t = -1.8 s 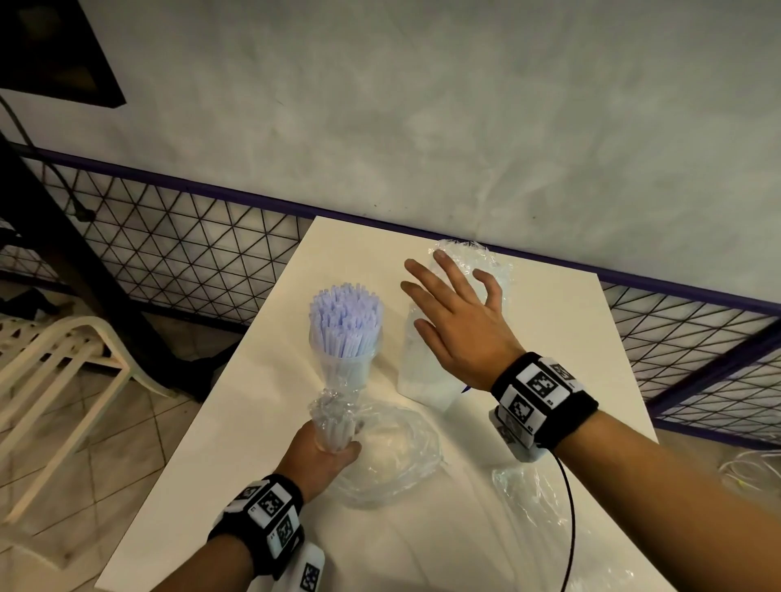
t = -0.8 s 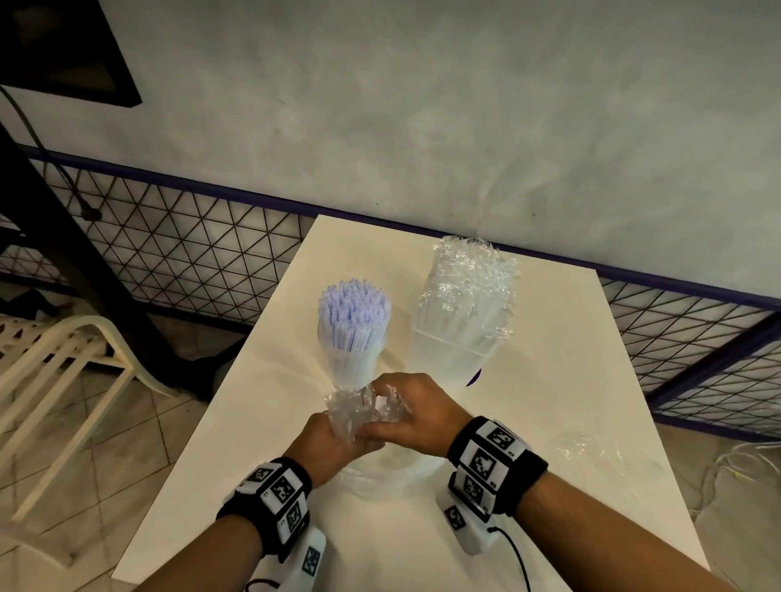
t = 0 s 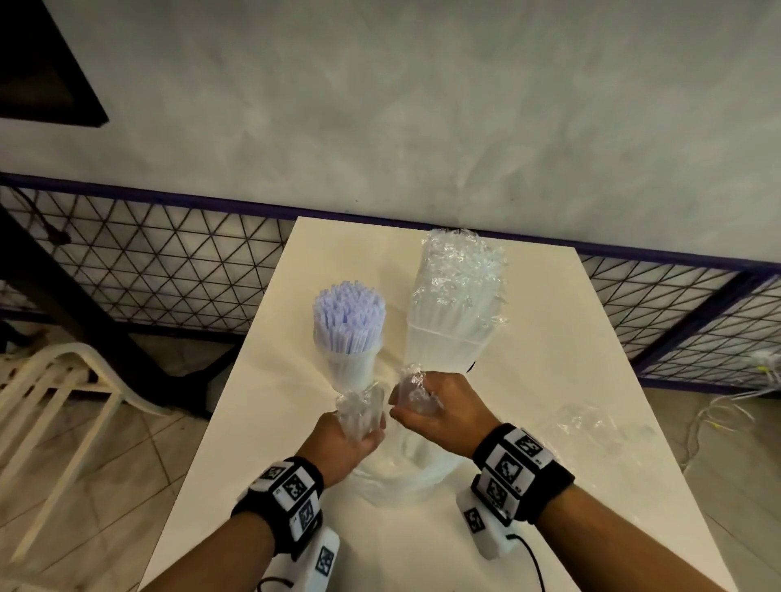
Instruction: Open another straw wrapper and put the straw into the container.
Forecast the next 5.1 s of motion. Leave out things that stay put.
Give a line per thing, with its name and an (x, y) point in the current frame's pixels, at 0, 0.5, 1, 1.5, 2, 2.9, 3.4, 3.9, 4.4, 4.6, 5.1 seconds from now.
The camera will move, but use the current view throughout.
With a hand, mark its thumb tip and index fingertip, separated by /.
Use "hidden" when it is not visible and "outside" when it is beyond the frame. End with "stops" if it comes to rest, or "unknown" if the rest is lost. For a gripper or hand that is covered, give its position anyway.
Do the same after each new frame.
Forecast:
cloudy plastic straw bag: (400, 468) (400, 468) (400, 468) (400, 468) (400, 468) (400, 468) (400, 468) (400, 468) (422, 437) (423, 435) (423, 427)
bundle of clear wrapped straws: (415, 400) (485, 298) (458, 271) (441, 281) hidden hidden hidden hidden hidden hidden hidden
bundle of clear wrapped straws: (360, 415) (358, 420) (362, 417) (361, 417) (362, 416) (380, 402) (391, 406) (419, 390) (502, 236) (498, 233) (486, 254)
left hand: (382, 434)/(381, 432) (378, 438)/(379, 435) (379, 428)/(370, 425) (386, 426)/(375, 437) (387, 430)/(381, 433) (391, 440)/(387, 415) (385, 439)/(392, 411) (350, 455)/(377, 409) (359, 453)/(377, 408) stops
right hand: (392, 409)/(397, 403) (465, 286)/(472, 278) (433, 273)/(444, 265) (430, 255)/(421, 220) (440, 322)/(415, 287) (362, 416)/(385, 402) (375, 418)/(383, 408) (404, 382)/(405, 371) (487, 219)/(495, 216) (474, 219)/(481, 210) (463, 246)/(472, 227)

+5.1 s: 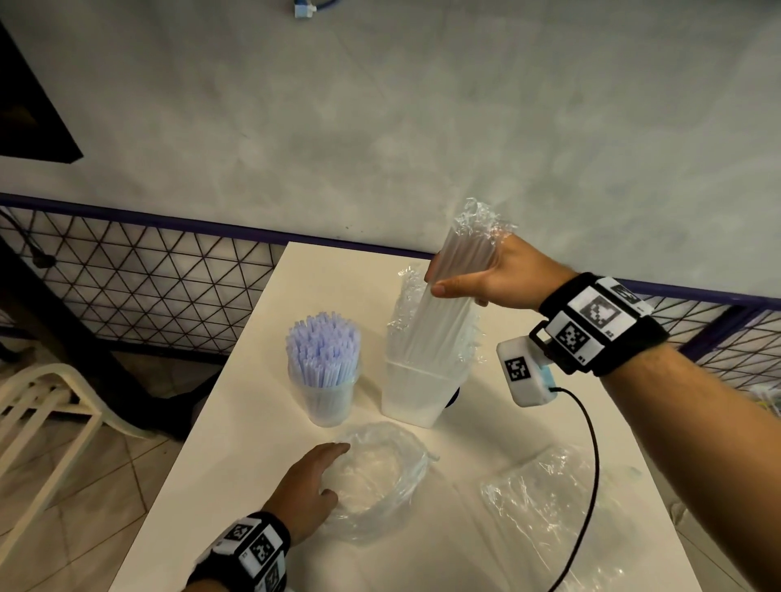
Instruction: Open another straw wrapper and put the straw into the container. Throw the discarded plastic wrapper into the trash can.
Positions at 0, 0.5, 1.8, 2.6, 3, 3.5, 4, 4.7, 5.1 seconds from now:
cloudy plastic straw bag: (373, 480) (375, 483) (378, 470) (380, 470) (379, 472) (388, 477) (372, 477) (373, 389) (384, 360)
left hand: (330, 493)/(351, 443) (331, 494)/(352, 445) (334, 484)/(354, 434) (336, 478)/(357, 431) (339, 480)/(357, 431) (372, 533)/(367, 430) (340, 450)/(351, 433) (342, 430)/(327, 357) (305, 347)/(306, 340)
right hand: (431, 285)/(441, 266) (426, 302)/(430, 278) (405, 350)/(392, 317) (396, 343)/(394, 306) (398, 333)/(405, 295) (396, 347)/(402, 302) (456, 445)/(452, 445) (415, 395)/(411, 373) (454, 329)/(452, 317)

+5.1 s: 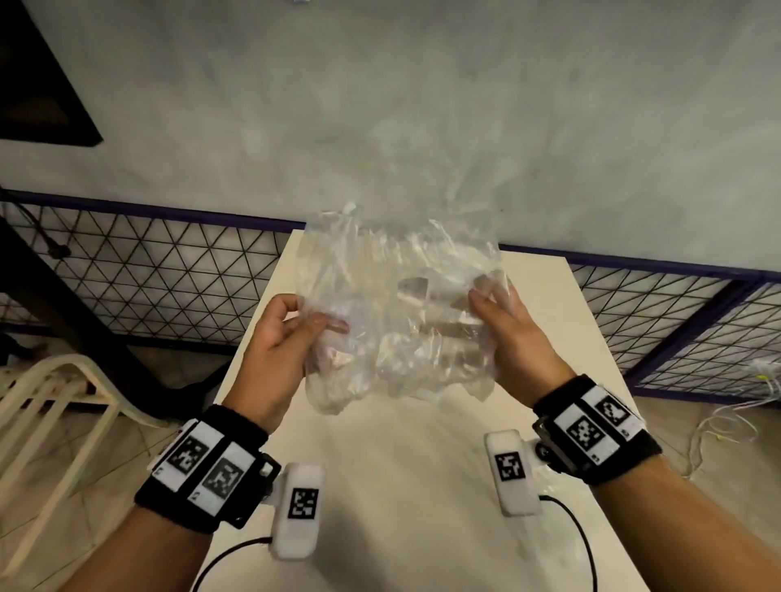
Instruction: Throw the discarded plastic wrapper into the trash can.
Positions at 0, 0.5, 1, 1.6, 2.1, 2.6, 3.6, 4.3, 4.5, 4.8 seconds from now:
cloudy plastic straw bag: (400, 311) (420, 303) (407, 278) (388, 288) (388, 343) (404, 360) (476, 444) (528, 453) (531, 443) (531, 437)
flat clear plastic wrapper: (543, 531) (543, 531) (543, 531) (543, 531) (543, 531) (543, 531) (585, 476) (645, 433) (652, 441) (643, 455)
left hand: (320, 315)/(322, 309) (345, 326)/(343, 298) (383, 300)/(371, 275) (364, 303)/(376, 272) (350, 338)/(387, 301) (415, 368)/(386, 304) (443, 450)/(487, 462) (545, 412)/(544, 443) (530, 419)/(540, 432) (526, 408)/(532, 417)
right hand: (461, 293)/(459, 283) (486, 284)/(515, 242) (433, 289)/(455, 235) (416, 294)/(416, 288) (413, 342)/(400, 303) (444, 360)/(421, 356) (577, 501)/(603, 474) (604, 449)/(590, 425) (619, 434)/(629, 437) (594, 444)/(600, 430)

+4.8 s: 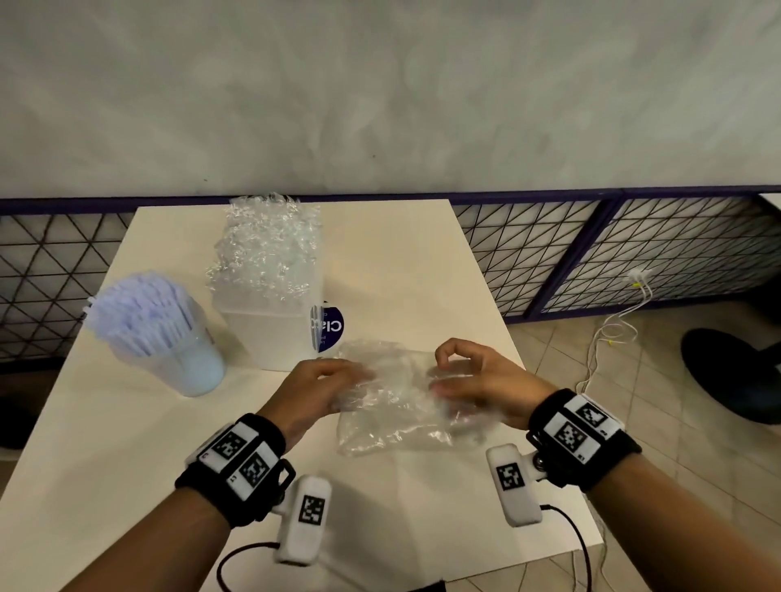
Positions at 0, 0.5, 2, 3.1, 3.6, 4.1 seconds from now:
cloudy plastic straw bag: (372, 393) (366, 352) hidden hidden hidden hidden
flat clear plastic wrapper: (405, 400) (392, 341) (369, 336) (400, 339) (357, 354) hidden
left hand: (364, 365)/(375, 372) (372, 359)/(376, 360) (362, 351)/(362, 314) (385, 280)/(404, 321) (345, 313)/(349, 349) unknown
right hand: (431, 386)/(439, 370) (416, 337)/(447, 285) (383, 350)/(391, 310) (391, 275)/(392, 320) (384, 356)/(376, 345) unknown

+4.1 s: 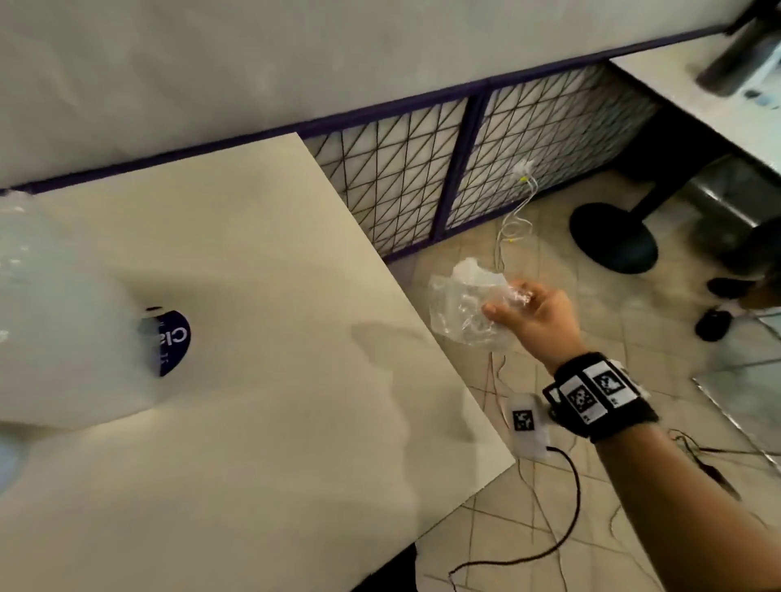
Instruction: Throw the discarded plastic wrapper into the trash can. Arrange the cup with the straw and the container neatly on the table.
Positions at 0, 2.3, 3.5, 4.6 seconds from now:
cup of purple straws: (7, 458) (7, 458) (50, 364) (155, 256)
translucent container of wrapped straws: (67, 323) (67, 323) (115, 301) (167, 198)

